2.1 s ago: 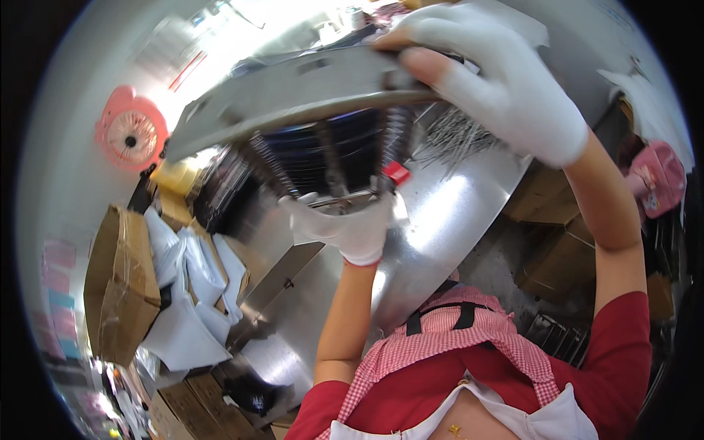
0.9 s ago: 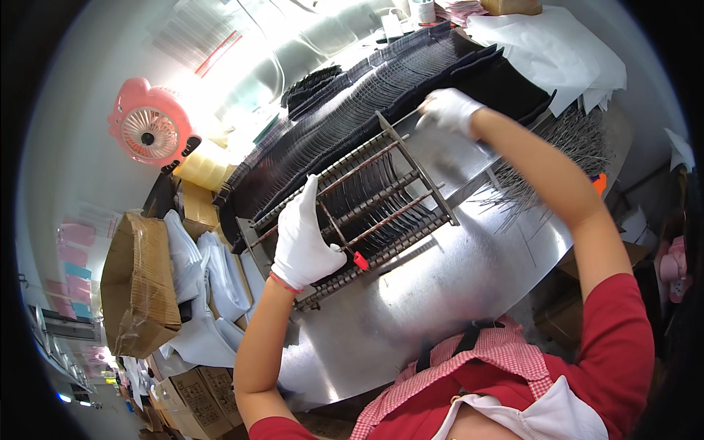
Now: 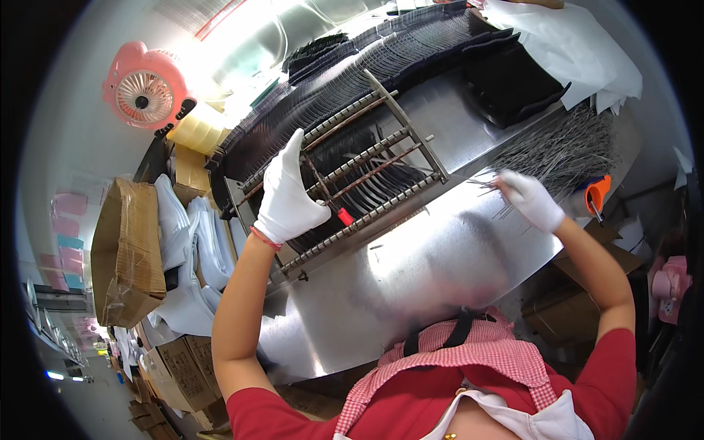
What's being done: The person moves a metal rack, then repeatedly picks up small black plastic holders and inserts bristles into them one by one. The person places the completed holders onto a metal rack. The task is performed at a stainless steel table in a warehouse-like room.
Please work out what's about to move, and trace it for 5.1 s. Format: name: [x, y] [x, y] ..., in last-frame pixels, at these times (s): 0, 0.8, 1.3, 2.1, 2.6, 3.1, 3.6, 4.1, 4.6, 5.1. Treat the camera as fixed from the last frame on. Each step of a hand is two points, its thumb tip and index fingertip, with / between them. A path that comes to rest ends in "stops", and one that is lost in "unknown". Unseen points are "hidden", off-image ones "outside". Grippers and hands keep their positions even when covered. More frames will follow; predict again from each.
slotted metal rack with red clip: [336, 176] [340, 161] [396, 139] [461, 181] hidden hidden hidden hidden hidden hidden
slotted metal rack with red clip: hidden hidden hidden hidden hidden hidden hidden [549, 430] [559, 433] [573, 351]
stack of dark curved lenses: [352, 176] [352, 176] [352, 176] [352, 176] [352, 176] [381, 160] [457, 104] [475, 97] hidden hidden
stack of dark curved lenses: hidden hidden hidden hidden hidden hidden hidden hidden [553, 429] [580, 326]
few thin metal wires: [484, 183] [437, 154] [555, 167] hidden hidden hidden hidden hidden hidden hidden
left hand: [320, 200]/[297, 131] [301, 174]/[294, 113] [368, 181]/[304, 101] [442, 238]/[399, 112] [294, 221]/[254, 181] [381, 222]/[359, 165] [470, 148]/[455, 107] [495, 152]/[477, 125] [492, 310]/[507, 299] [537, 345]/[568, 297]
right hand: [498, 188]/[491, 186] [445, 154]/[440, 157] [559, 140]/[566, 116] [564, 70]/outside unknown

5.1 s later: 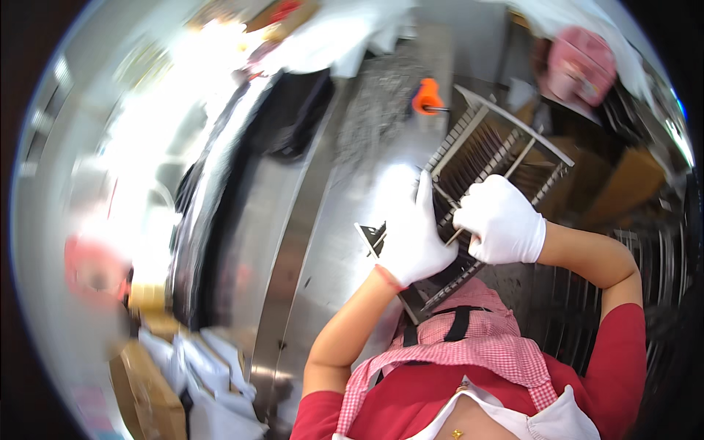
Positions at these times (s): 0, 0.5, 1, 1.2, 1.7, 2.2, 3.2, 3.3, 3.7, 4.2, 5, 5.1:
slotted metal rack with red clip: [468, 198] [189, 288] [190, 248] [183, 288] [222, 268] [220, 268] [228, 268] [226, 265] [215, 255] [224, 244] [211, 156] [204, 156]
stack of dark curved lenses: [473, 181] [190, 298] [182, 238] [190, 291] [224, 260] [220, 259] [217, 284] stops
few thin metal wires: hidden hidden [203, 166] [163, 202] [300, 142] [292, 150] [279, 215] [268, 199] [266, 193] [286, 206] hidden hidden
left hand: [449, 231]/[421, 176] [241, 269]/[207, 331] [237, 262]/[178, 290] [247, 264]/[204, 314] [233, 293]/[187, 266] [230, 293]/[193, 258] [231, 289]/[200, 252] [231, 289]/[201, 250] [217, 284]/[188, 246] [214, 268]/[189, 236] [229, 173]/[167, 178] [226, 170]/[169, 178]
right hand: [475, 239]/[472, 231] [159, 230]/[154, 223] [202, 167]/[212, 163] [168, 210]/[170, 198] [290, 82]/[292, 92] [255, 133]/[252, 138] [292, 194]/[290, 195] [265, 198]/[263, 197] [260, 198]/[262, 199] [286, 203]/[289, 200] [264, 168]/[246, 150] [247, 161]/[237, 148]

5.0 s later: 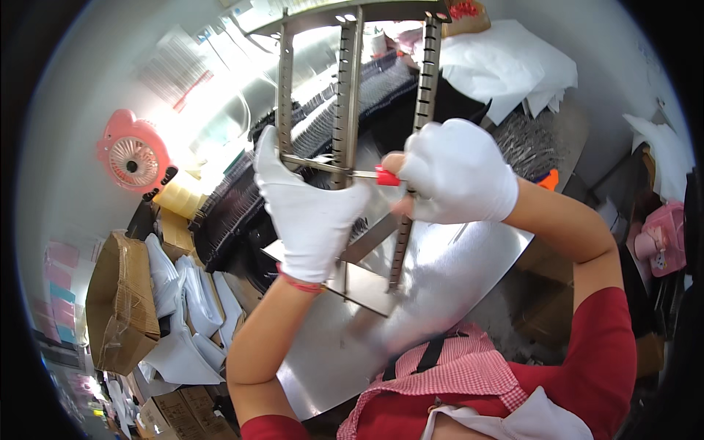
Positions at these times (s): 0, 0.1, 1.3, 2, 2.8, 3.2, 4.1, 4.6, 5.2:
slotted metal rack with red clip: hidden hidden hidden hidden hidden [523, 402] [544, 319] [304, 359] [258, 251]
stack of dark curved lenses: [264, 255] [264, 255] [264, 255] [276, 251] [424, 153] [378, 150] hidden hidden hidden
stack of dark curved lenses: hidden hidden hidden hidden hidden hidden [528, 311] [283, 206] [273, 214]
left hand: [354, 175]/[271, 132] [354, 174]/[274, 135] [247, 304]/[216, 278] [322, 266]/[300, 236] [405, 173]/[390, 151] [375, 168]/[354, 155] [520, 330]/[534, 314] [274, 328]/[286, 324] [279, 270]/[224, 248]
right hand: [399, 199]/[395, 173] [390, 185]/[392, 169] unknown

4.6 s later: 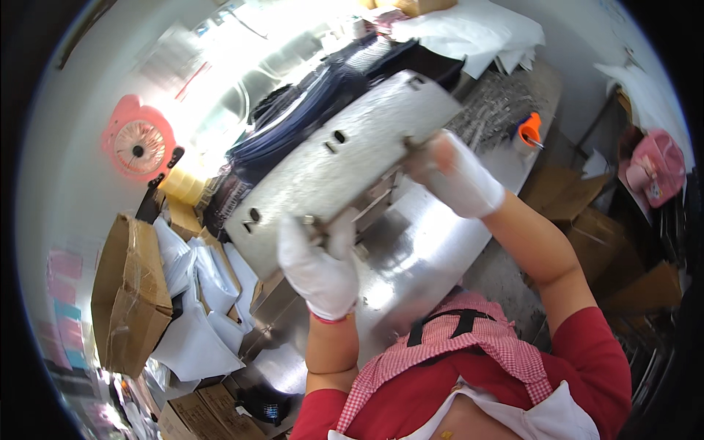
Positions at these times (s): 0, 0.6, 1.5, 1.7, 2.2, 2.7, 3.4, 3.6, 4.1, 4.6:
slotted metal rack with red clip: [347, 181] [277, 181] [288, 192] [283, 196] [290, 195] [287, 200] [286, 198] [286, 197] [266, 194] [354, 102]
stack of dark curved lenses: [303, 126] [284, 167] [308, 194] [301, 200] stops
few thin metal wires: hidden [351, 107] [328, 136] [401, 105] [417, 146] [364, 179] [355, 179] [359, 178] [448, 139] hidden
left hand: [305, 207]/[316, 209] [295, 210]/[242, 189] [274, 224]/[255, 177] [272, 225]/[253, 179] [276, 221]/[255, 177] [276, 225]/[257, 180] [268, 219]/[254, 174] [271, 213]/[257, 169] [255, 222]/[214, 173] [369, 130]/[290, 108]
right hand: [419, 135]/[374, 139] [322, 110]/[294, 136] [307, 123]/[312, 136] [365, 61]/[366, 69] [421, 160]/[417, 157] [399, 169]/[392, 171] [363, 182]/[359, 183] [363, 175]/[363, 178] [454, 127]/[453, 126] [403, 133]/[398, 118]

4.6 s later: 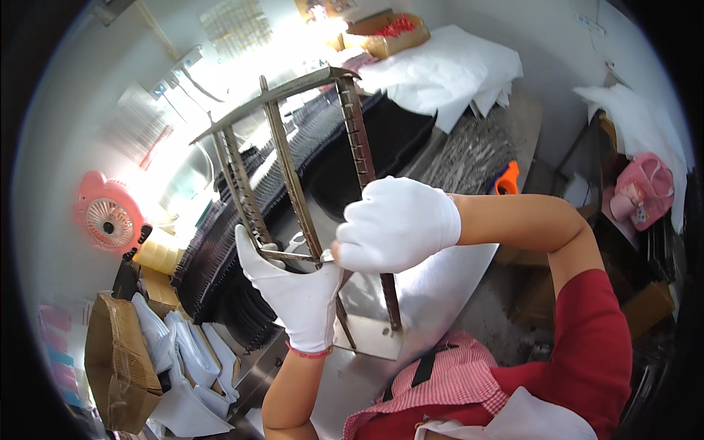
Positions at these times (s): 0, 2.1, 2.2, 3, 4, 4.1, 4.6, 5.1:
slotted metal rack with red clip: hidden hidden hidden [557, 352] [529, 314] [513, 303] [215, 339] [343, 332]
stack of dark curved lenses: [248, 313] [321, 216] [327, 208] hidden hidden hidden hidden hidden
stack of dark curved lenses: hidden hidden hidden [562, 350] [543, 299] [521, 290] [215, 366] [341, 321]
left hand: [325, 245]/[239, 225] [344, 243]/[316, 219] [349, 236]/[322, 213] [446, 340]/[452, 323] [512, 341]/[509, 287] [495, 338]/[482, 282] [257, 316]/[216, 371] [346, 365]/[301, 345]

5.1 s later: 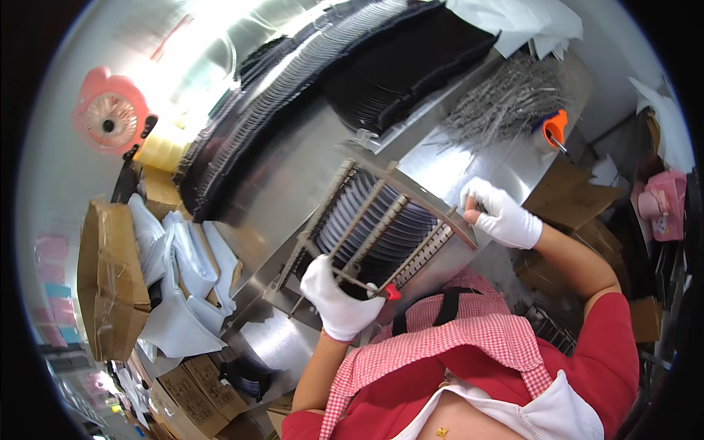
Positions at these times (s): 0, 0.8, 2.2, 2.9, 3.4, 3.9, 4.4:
slotted metal rack with red clip: [368, 242] [401, 233] [405, 228] [431, 172] [458, 116] [445, 150] [466, 180]
stack of dark curved lenses: [374, 225] [408, 229] [418, 225] stops
few thin metal wires: [462, 209] [477, 150] [460, 207] [525, 81] hidden hidden hidden
left hand: [364, 284]/[319, 253] [392, 265]/[381, 214] [402, 261]/[388, 210] [401, 229]/[351, 145] [462, 163]/[369, 115] [447, 170]/[384, 144] [455, 222]/[382, 163]
right hand: [464, 217]/[471, 215] [490, 139]/[485, 135] [466, 210]/[463, 210] [529, 69]/[528, 63] [512, 177]/[520, 166] [490, 180]/[501, 169] [515, 37]/outside

